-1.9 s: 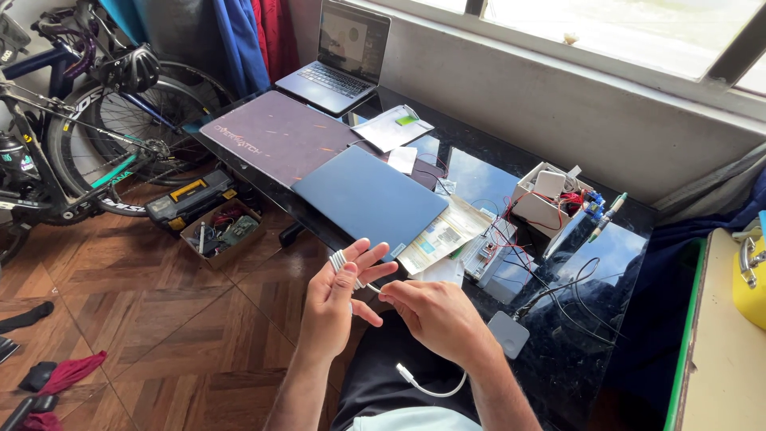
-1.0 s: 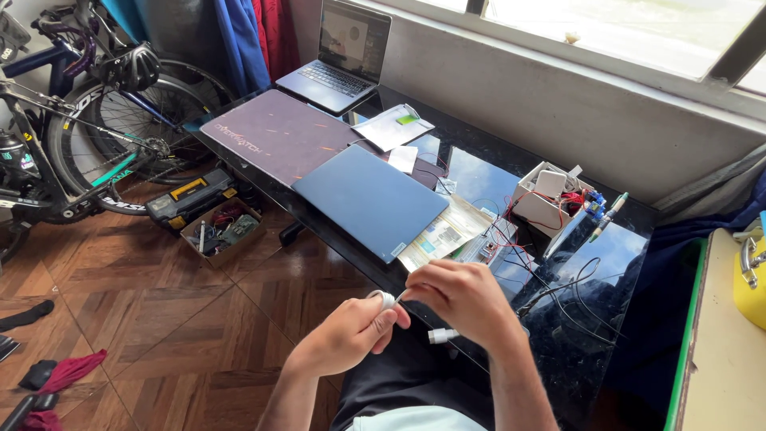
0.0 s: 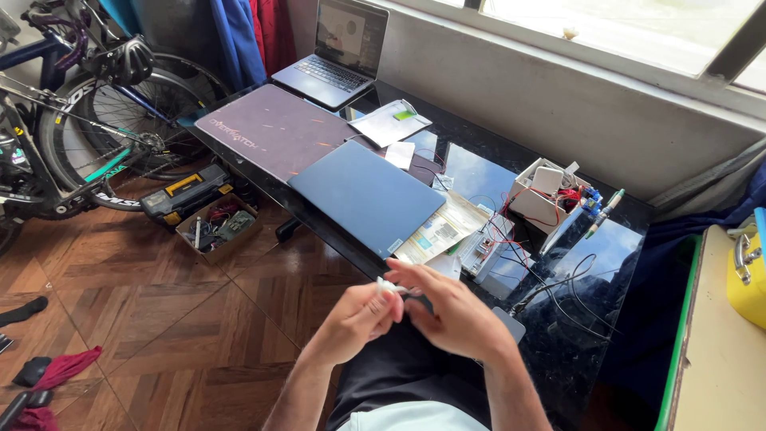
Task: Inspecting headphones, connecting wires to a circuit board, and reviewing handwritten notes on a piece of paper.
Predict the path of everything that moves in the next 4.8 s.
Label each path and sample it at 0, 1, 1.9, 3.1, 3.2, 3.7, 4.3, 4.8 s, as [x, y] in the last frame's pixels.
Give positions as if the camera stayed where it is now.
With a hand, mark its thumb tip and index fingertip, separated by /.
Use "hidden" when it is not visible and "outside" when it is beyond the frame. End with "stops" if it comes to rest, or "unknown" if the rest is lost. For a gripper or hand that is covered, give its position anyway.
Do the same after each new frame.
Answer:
white charging cable: [387, 286] [405, 275] [401, 263] [418, 263] [416, 265] [425, 272] [414, 251] [417, 274]
left hand: [390, 292]/[396, 321] [397, 245]/[395, 286] [400, 293]/[403, 237] [411, 272]/[410, 269] [406, 269]/[405, 271] [418, 277]/[408, 290] [401, 254]/[405, 247] [412, 284]/[404, 279]
right hand: [406, 301]/[385, 267] [417, 280]/[411, 271] [409, 247]/[411, 254] [420, 246]/[437, 266] [420, 249]/[431, 263] [426, 240]/[426, 247] [411, 281]/[421, 283] [419, 263]/[424, 263]

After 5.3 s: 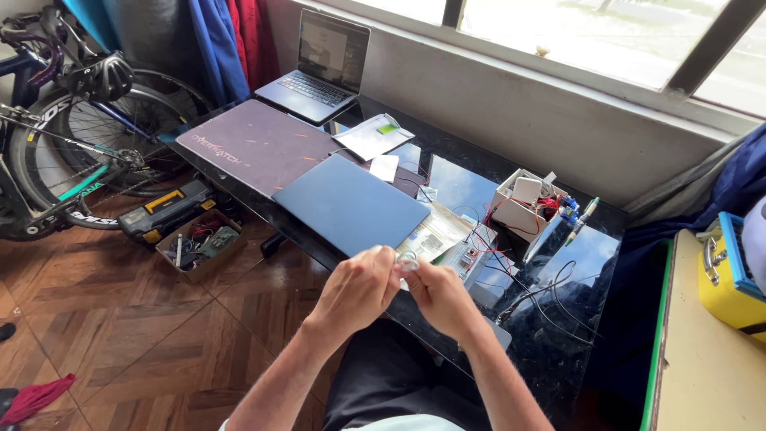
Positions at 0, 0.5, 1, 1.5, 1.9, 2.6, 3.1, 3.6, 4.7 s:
white charging cable: [406, 262] [418, 263] [448, 278] [503, 280] [525, 283] [513, 291] [525, 319] [592, 347] [582, 363]
left hand: [398, 266]/[389, 269] [406, 266]/[399, 272] [444, 284]/[430, 286] [495, 278]/[480, 284] [514, 284]/[519, 274] [502, 292]/[501, 293] [515, 317]/[514, 316] [580, 344]/[575, 339] [575, 359]/[571, 362]
right hand: [401, 272]/[409, 281] [416, 290]/[423, 298] [449, 276]/[456, 278] [500, 277]/[490, 284] [507, 303]/[503, 306] [504, 324]/[492, 319] [510, 356]/[499, 344] [580, 381]/[564, 384] [669, 422]/outside

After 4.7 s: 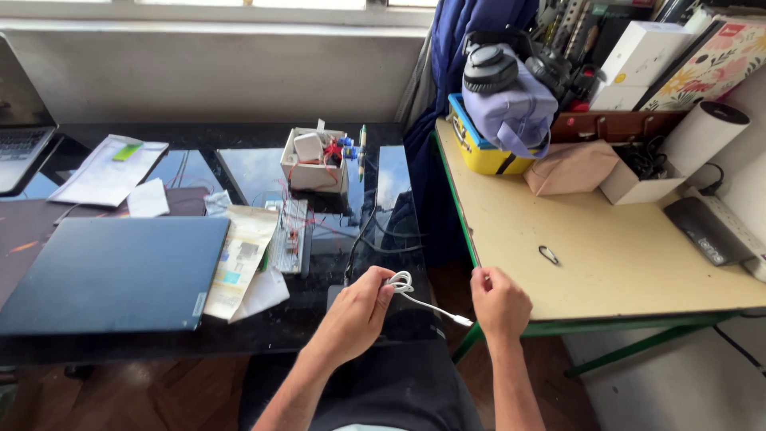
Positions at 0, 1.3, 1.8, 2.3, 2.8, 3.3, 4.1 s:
white charging cable: [401, 284] [484, 302] [472, 267] [481, 278] [474, 273] [467, 269] [520, 265]
left hand: [393, 286]/[395, 288] [475, 303]/[459, 308] [463, 267]/[468, 268] [470, 278]/[468, 278] [467, 277]/[462, 274] [463, 270]/[460, 272] [519, 265]/[517, 264]
right hand: [480, 274]/[478, 284] [495, 277]/[496, 285] [464, 312]/[469, 303] [490, 288]/[491, 281] [479, 295]/[484, 287] [479, 286]/[470, 288] [523, 280]/[515, 285]

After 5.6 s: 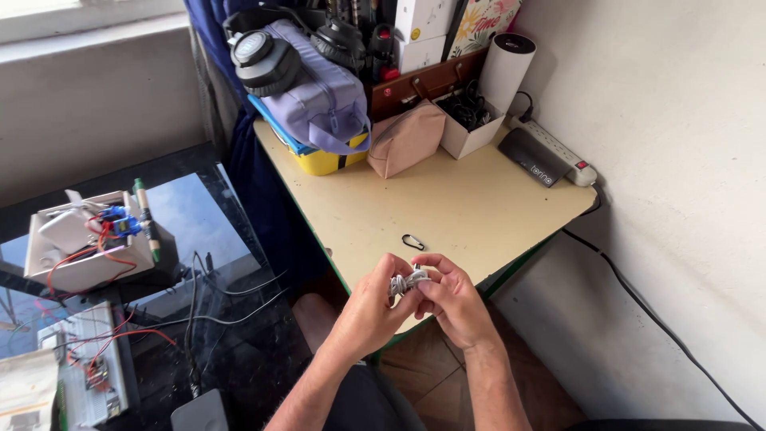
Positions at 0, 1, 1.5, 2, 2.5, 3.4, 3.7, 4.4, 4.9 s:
white charging cable: [407, 281] [432, 234] [484, 134] [490, 88] hidden hidden hidden hidden hidden
left hand: [416, 291]/[407, 284] [421, 244]/[420, 237] [431, 242]/[424, 236] [428, 245]/[427, 243] [423, 243]/[424, 245] [215, 376]/[218, 376] outside [24, 385]/[27, 375] [32, 233]/[46, 210]
right hand: [419, 284]/[410, 267] [442, 245]/[439, 222] [493, 155]/[502, 144] [505, 102]/[503, 95] [475, 116]/[479, 109] [255, 316]/[247, 311] [183, 387]/[181, 350] [107, 373]/[101, 345] [118, 358]/[114, 339]

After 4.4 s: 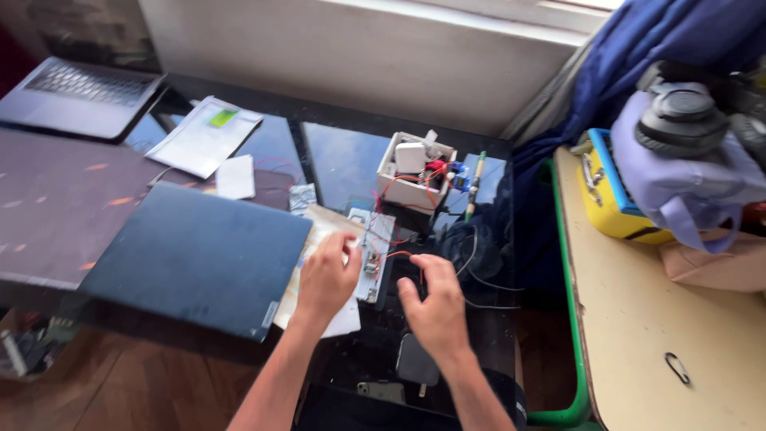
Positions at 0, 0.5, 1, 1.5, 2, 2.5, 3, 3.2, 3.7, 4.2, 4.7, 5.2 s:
coiled white cable with strap: [430, 140] [430, 140] [436, 151] [436, 110] [476, 196] [644, 310] outside outside outside outside outside outside
black and silver carabiner: [677, 368] [677, 368] [677, 368] [677, 368] [677, 368] [677, 368] [677, 368] [677, 368] [677, 368] [677, 368] [680, 363] [597, 245]
left hand: [354, 248]/[354, 242] [393, 149]/[406, 137] [429, 145]/[436, 148] [424, 107]/[425, 109] [473, 190]/[471, 191] [584, 327]/[590, 300] [604, 417]/[623, 400] [600, 417]/[613, 400] [598, 413]/[612, 401] [603, 413]/[617, 399] [608, 408]/[624, 398] [607, 412]/[623, 397]
right hand: [405, 282]/[410, 260] [414, 277]/[416, 260] [433, 277]/[430, 268] [460, 278]/[455, 267] [482, 254]/[490, 232] [615, 315]/[605, 312] outside outside outside outside [674, 364]/[689, 354] [594, 250]/[598, 251]

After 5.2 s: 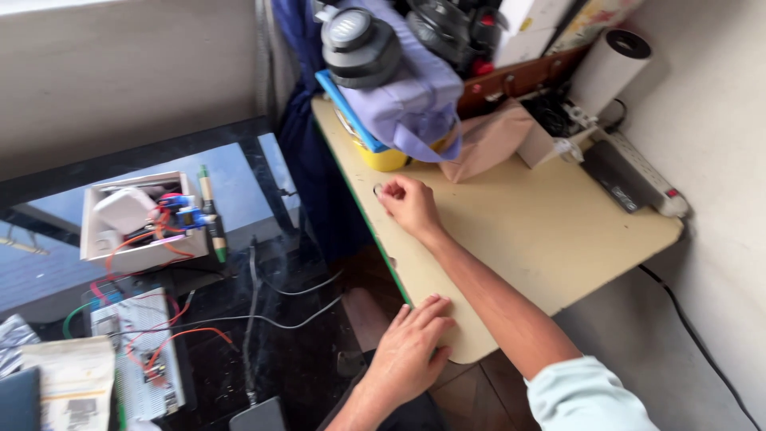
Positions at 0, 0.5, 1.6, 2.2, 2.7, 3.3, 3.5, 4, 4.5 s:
black and silver carabiner: [382, 192] [362, 166] stops
dark gray power bank: [615, 176] [615, 176] [615, 176] [615, 176] [615, 176] [615, 176] [615, 176] [621, 160] [626, 161]
left hand: [443, 352]/[449, 330] [440, 353]/[448, 328] [423, 329]/[446, 319] [426, 325]/[445, 319] [434, 323]/[451, 315] [430, 324]/[445, 317] [431, 326]/[446, 320] [432, 323]/[446, 318] [514, 347]/[511, 298]
right hand: [382, 197]/[385, 197] [364, 189]/[359, 175] [459, 198]/[484, 168] [540, 208]/[565, 197] [470, 232]/[482, 198] [610, 240]/[655, 245] [617, 223]/[654, 218] [603, 201]/[634, 191] [551, 258]/[576, 236]

